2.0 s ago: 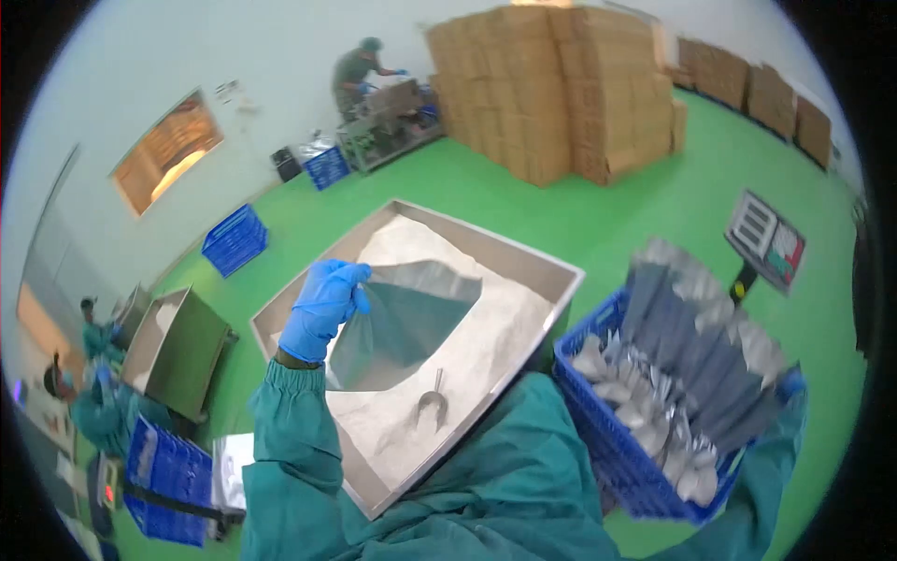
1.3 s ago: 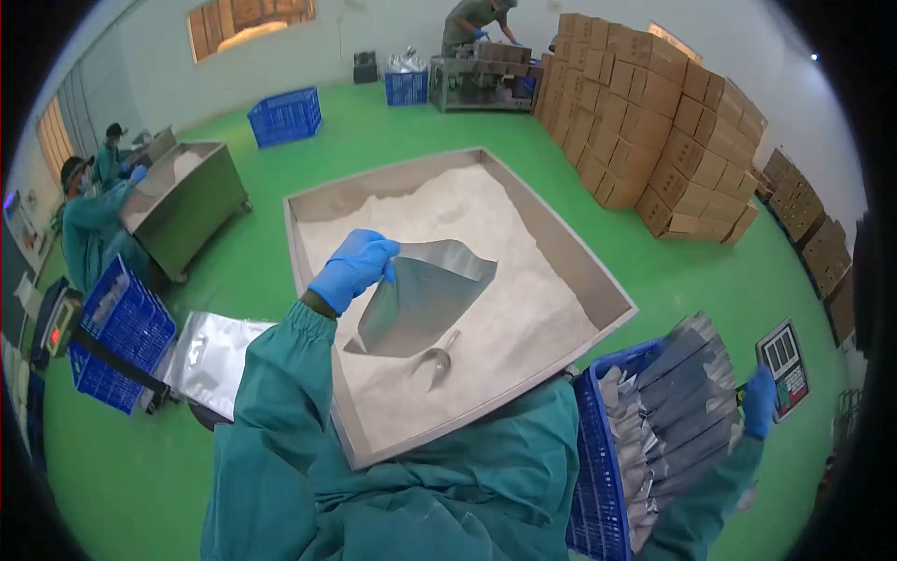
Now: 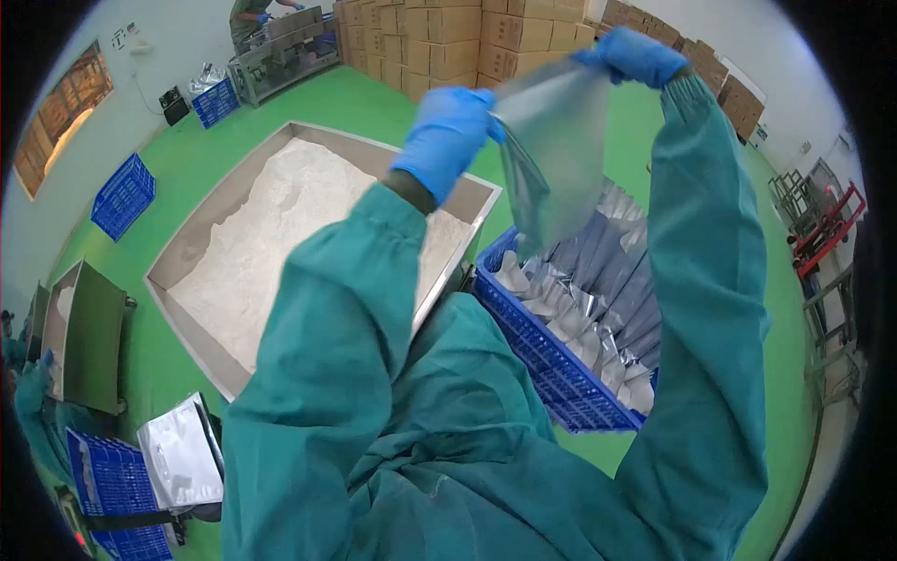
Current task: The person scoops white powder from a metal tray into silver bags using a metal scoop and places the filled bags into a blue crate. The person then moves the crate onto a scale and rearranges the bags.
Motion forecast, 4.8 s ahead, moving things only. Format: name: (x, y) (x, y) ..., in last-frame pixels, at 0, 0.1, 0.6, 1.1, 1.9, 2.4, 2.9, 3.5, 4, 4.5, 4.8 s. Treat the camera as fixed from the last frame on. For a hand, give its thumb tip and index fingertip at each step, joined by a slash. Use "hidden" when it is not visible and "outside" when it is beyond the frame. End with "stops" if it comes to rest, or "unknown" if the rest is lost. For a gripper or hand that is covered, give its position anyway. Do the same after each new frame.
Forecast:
silver foil bag: (554, 157) (558, 179) (544, 220) (531, 241) (525, 237) stops
silver foil bag: (179, 453) (179, 453) (179, 453) (179, 453) (179, 453) (179, 453) (179, 453) (171, 444) (169, 440) (106, 370) (167, 326)
left hand: (485, 113)/(489, 118) (514, 146)/(517, 166) (508, 210)/(501, 225) (506, 235)/(505, 255) (256, 326)/(244, 310) (219, 480)/(211, 482) (215, 469)/(201, 469) (199, 461)/(196, 470) (190, 459)/(184, 456) (138, 395)/(135, 392) (159, 353)/(154, 353)
right hand: (574, 58)/(605, 75) (581, 101)/(608, 116) (558, 170)/(569, 174) (542, 194)/(552, 199) (419, 246)/(362, 255) (302, 294)/(308, 302) (290, 371)/(299, 375) (434, 153)/(439, 166) (515, 225)/(516, 224) (403, 188)/(418, 182) (322, 285)/(330, 279)

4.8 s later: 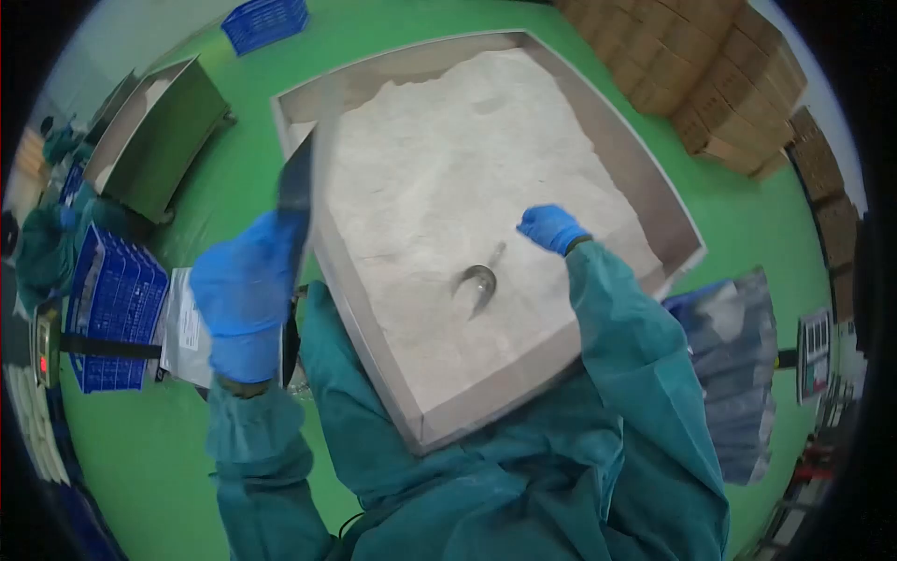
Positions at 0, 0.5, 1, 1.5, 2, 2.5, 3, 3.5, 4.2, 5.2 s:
silver foil bag: (304, 182) (386, 184) (394, 195) (381, 242) (439, 234) (433, 233) (439, 236) (430, 233) (438, 241) (555, 368)
metal scoop: (478, 282) (526, 166) (454, 299) (517, 261) (539, 217) (504, 306) (514, 210) (513, 209) (512, 208) (496, 265)
left hand: (288, 232)/(275, 226) (354, 185)/(357, 172) (367, 190)/(368, 182) (434, 243)/(430, 239) (408, 232)/(406, 233) (395, 224)/(393, 224) (405, 233)/(404, 235) (393, 230)/(391, 228) (402, 230)/(402, 233) (529, 369)/(487, 378)
right hand: (518, 231)/(527, 228) (536, 164)/(537, 155) (477, 281)/(477, 275) (539, 258)/(538, 250) (541, 210)/(551, 207) (511, 281)/(510, 275) (515, 196)/(519, 190) (475, 306)/(474, 300) (498, 194)/(507, 189) (668, 322)/(673, 311)

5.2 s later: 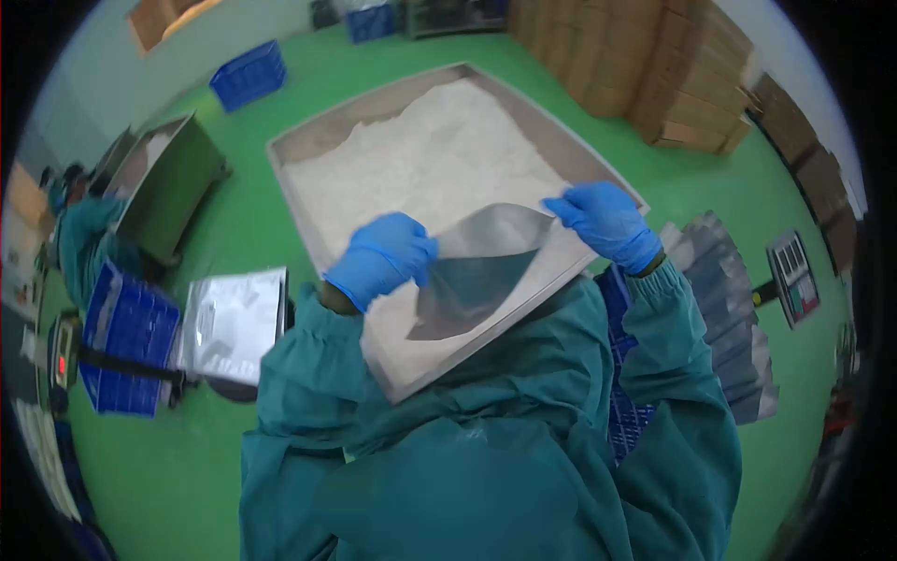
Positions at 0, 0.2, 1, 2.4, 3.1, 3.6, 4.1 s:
silver foil bag: (476, 273) (455, 247) (697, 294) (660, 285) (675, 290) stops
silver foil bag: (233, 325) (233, 325) (233, 325) (233, 325) (233, 325) (233, 325) (231, 305)
left hand: (436, 250)/(415, 269) (458, 167)/(436, 176) (390, 180)/(384, 193) (409, 212)/(392, 222) (338, 280)/(311, 265) (256, 347)/(245, 357) (248, 323)/(248, 334)
right hand: (554, 218)/(564, 217) (494, 241)/(497, 221) (731, 226)/(735, 229) (681, 270)/(686, 282) (559, 225)/(523, 230) (470, 260)/(472, 270) (391, 316)/(386, 293)

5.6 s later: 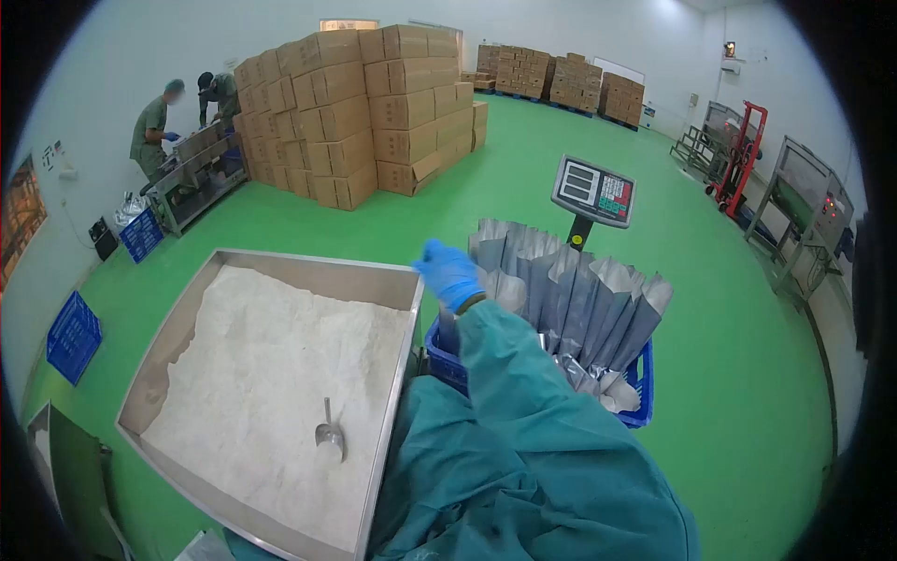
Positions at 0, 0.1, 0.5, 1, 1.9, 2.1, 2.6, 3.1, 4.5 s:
silver foil bag: hidden hidden (166, 408) (184, 407) (179, 415) (188, 427) (184, 411) (195, 425) (236, 465)
metal scoop: (329, 433) (329, 433) (329, 433) (329, 433) (329, 433) (329, 433) (299, 322) (341, 471) (356, 471)

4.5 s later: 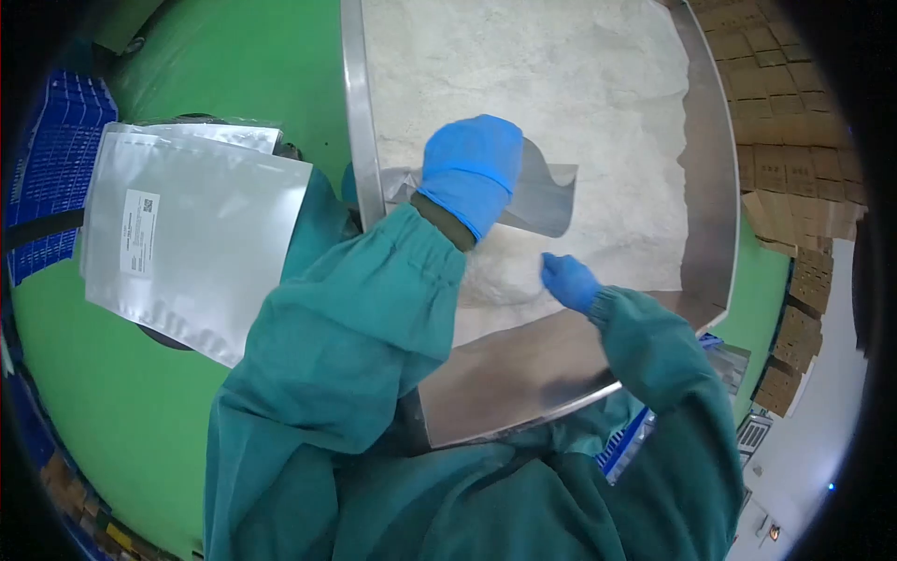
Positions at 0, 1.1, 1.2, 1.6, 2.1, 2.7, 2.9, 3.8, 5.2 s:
silver foil bag: (533, 192) (540, 189) (539, 189) (527, 207) (517, 186) (632, 464) (690, 521) (693, 473) (669, 440)
metal scoop: (502, 273) (488, 263) (536, 272) (567, 180) (515, 218) stops
left hand: (502, 152)/(498, 150) (506, 157)/(501, 153) (507, 154)/(502, 150) (508, 164)/(505, 162) (483, 191)/(467, 182) (628, 509)/(585, 508) (744, 531)/(726, 528) (718, 475)/(715, 446) (671, 544)/(734, 515)
right hand: (545, 268)/(547, 265) (529, 264)/(531, 258) (586, 277)/(586, 269) (638, 209)/(642, 204) (586, 179)/(582, 193) (707, 439)/(698, 440) (713, 522)/(735, 497) (732, 473)/(733, 472) (712, 450)/(717, 427)

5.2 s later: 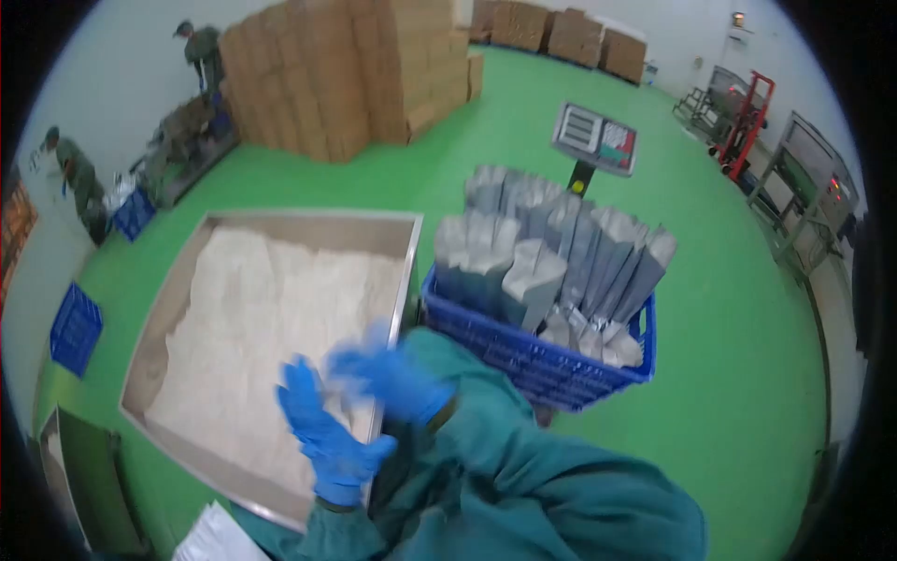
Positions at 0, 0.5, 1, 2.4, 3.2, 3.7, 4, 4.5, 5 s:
silver foil bag: (217, 539) (217, 539) (217, 539) hidden (163, 416) (191, 387) (196, 393) (253, 429) (240, 427)
metal scoop: (329, 405) (329, 405) (329, 405) (329, 405) (329, 405) (311, 387) (324, 429) (270, 392) (343, 428)

